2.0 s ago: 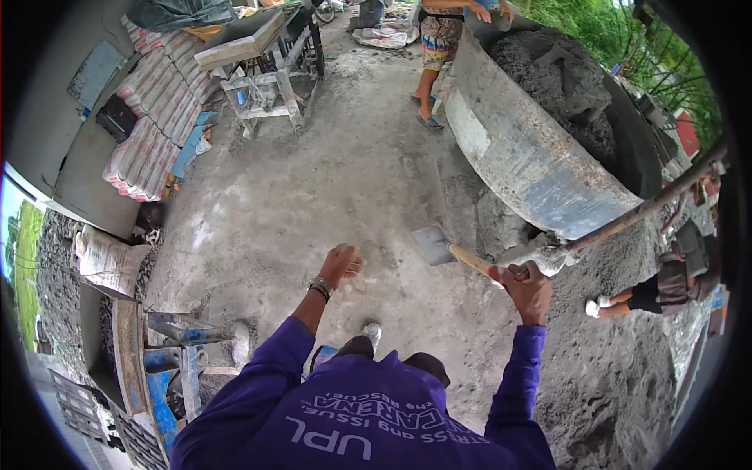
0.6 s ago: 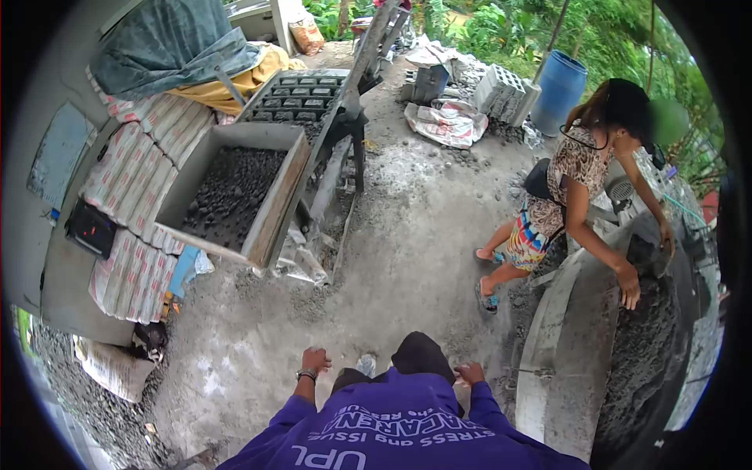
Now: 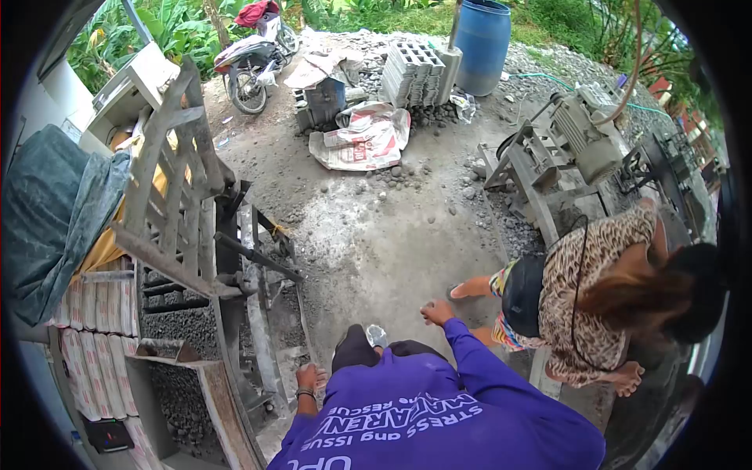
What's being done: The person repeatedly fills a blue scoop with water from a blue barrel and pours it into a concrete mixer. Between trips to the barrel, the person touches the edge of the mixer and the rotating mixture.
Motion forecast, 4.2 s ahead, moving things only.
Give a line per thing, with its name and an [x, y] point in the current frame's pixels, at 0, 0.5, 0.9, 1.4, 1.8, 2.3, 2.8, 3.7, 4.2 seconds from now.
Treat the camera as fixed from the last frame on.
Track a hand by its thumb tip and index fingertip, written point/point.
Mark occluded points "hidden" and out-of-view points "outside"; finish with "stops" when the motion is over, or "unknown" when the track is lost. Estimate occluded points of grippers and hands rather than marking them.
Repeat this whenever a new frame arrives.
left hand: [315, 362]/[320, 364] [330, 212]/[325, 216] [410, 78]/[410, 82] [460, 59]/[459, 64] outside outside outside outside [488, 40]/[487, 43]
right hand: [421, 308]/[424, 309] [441, 190]/[442, 193] [474, 211]/[469, 216] [509, 90]/[508, 93] [511, 47]/[510, 50] outside/[498, 1] [483, 20]/[481, 21] [482, 16]/[486, 21] [477, 19]/[476, 25]

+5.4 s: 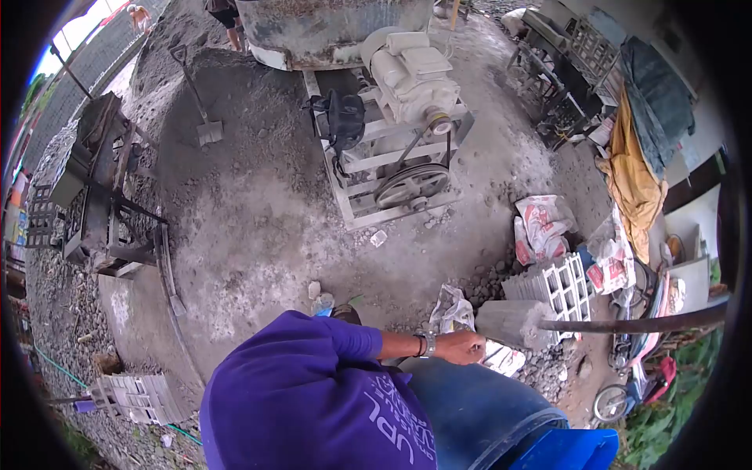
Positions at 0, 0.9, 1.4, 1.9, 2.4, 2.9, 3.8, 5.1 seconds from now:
blue plastic scoop: [570, 450] [283, 82] [256, 15] outside outside outside outside outside
left hand: [481, 352]/[474, 351] [239, 98]/[254, 107] [221, 30]/[232, 34] outside outside outside outside [245, 2]/[249, 1]
right hand: outside [282, 52]/[267, 68] outside outside outside outside outside outside

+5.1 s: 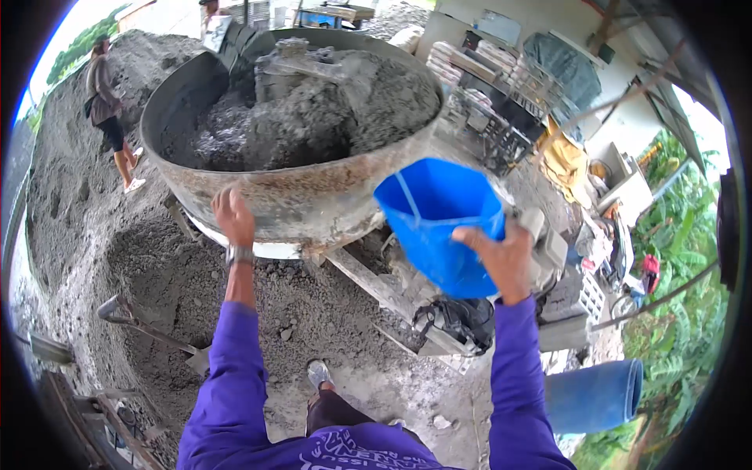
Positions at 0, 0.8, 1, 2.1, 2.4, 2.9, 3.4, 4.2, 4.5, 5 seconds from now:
blue plastic scoop: [444, 226] [586, 439] [640, 412] [602, 390] [612, 387] [637, 381] [657, 360] [605, 213] [584, 170] [537, 112]
left hand: [235, 191]/[237, 184] [490, 394]/[487, 397] [508, 376]/[503, 380] [563, 346]/[560, 349] [575, 337]/[571, 339] [585, 334]/[581, 336] [626, 327]/[621, 331] [585, 214]/[586, 217] [566, 178]/[565, 180] [524, 125]/[521, 126]
right hand: [457, 229]/[478, 221] [598, 453]/[586, 452] [642, 435]/[638, 430] [597, 384]/[593, 386] [614, 387]/[608, 387] [643, 392]/[640, 391] [668, 367]/[670, 369] [626, 218]/[619, 216] [604, 170]/[598, 171] [556, 106]/[550, 107]

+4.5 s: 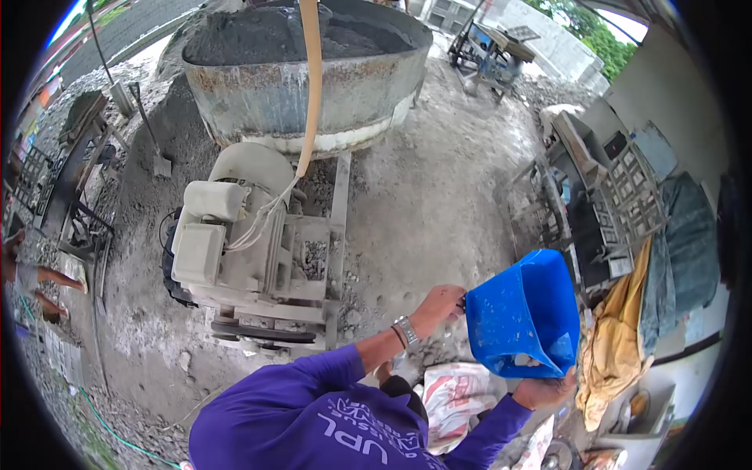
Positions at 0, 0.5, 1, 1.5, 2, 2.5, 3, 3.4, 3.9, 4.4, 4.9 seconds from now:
blue plastic scoop: [524, 315] [522, 145] [449, 15] outside outside outside outside outside outside outside [402, 9]
left hand: [461, 287]/[469, 297] [471, 149]/[477, 158] [347, 45]/[345, 42] [312, 46]/[302, 36] [310, 49]/[301, 39] [308, 52]/[300, 42] [310, 49]/[303, 39] [310, 51]/[303, 39] [308, 52]/[302, 41] [323, 46]/[311, 45] [472, 235]/[472, 241]
right hand: [577, 365]/[559, 353] [576, 155]/[563, 155] outside/[475, 7] outside outside outside outside outside outside outside outside

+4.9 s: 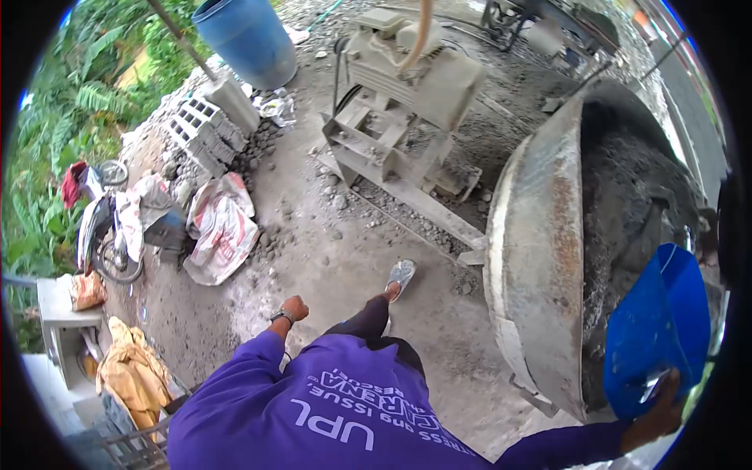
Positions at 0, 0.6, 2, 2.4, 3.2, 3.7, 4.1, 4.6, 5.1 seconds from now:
blue plastic scoop: [658, 333] [240, 111] [235, 6] [219, 25] outside outside outside [256, 101] [397, 395]
left hand: [303, 304]/[301, 303] [233, 241]/[236, 246] [171, 18]/[164, 25] [172, 17]/[164, 25] [171, 21]/[165, 25] [174, 16]/[165, 23] [175, 13]/[169, 21] [267, 103]/[273, 117] [413, 299]/[400, 328]
right hand: [681, 369]/[681, 371] [256, 81]/[263, 98] [221, 21]/[224, 19] [216, 27]/[222, 28] outside outside outside [232, 142]/[251, 137] outside/[346, 455]

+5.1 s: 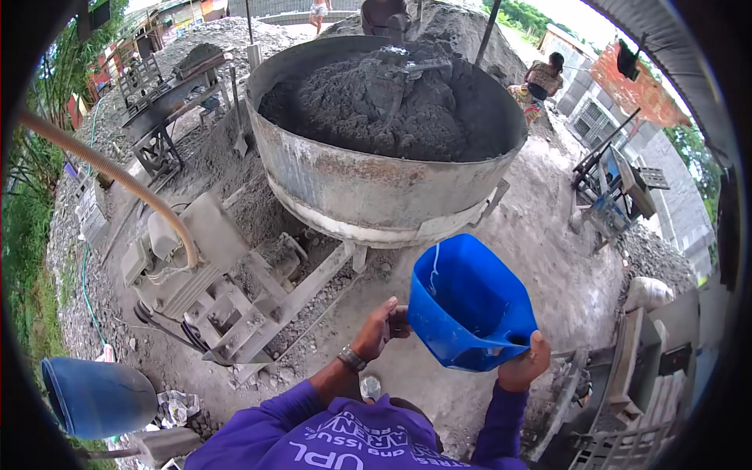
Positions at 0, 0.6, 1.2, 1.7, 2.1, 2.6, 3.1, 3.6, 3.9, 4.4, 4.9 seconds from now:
blue plastic scoop: [470, 303] [458, 69] [422, 55] [434, 46] [440, 40] [433, 35] [411, 27] [419, 21] [451, 12] [526, 99] [399, 313]
left hand: [392, 296]/[415, 309] [373, 119]/[370, 109] [370, 118]/[365, 107] [370, 121]/[364, 108] [369, 120]/[364, 109] [367, 120]/[361, 109] [364, 116]/[354, 109] [365, 113]/[355, 107] [369, 111]/[359, 106] [370, 239]/[364, 234] [351, 421]/[350, 424]
right hand: [540, 332]/[523, 331] [485, 33]/[483, 45] [422, 17]/[429, 28] [424, 11]/[436, 21] [426, 9]/[444, 15] [417, 7]/[438, 12] [392, 8]/[413, 7] [406, 15]/[419, 4] [434, 26]/[440, 11] [543, 96]/[550, 97] [410, 280]/[421, 291]

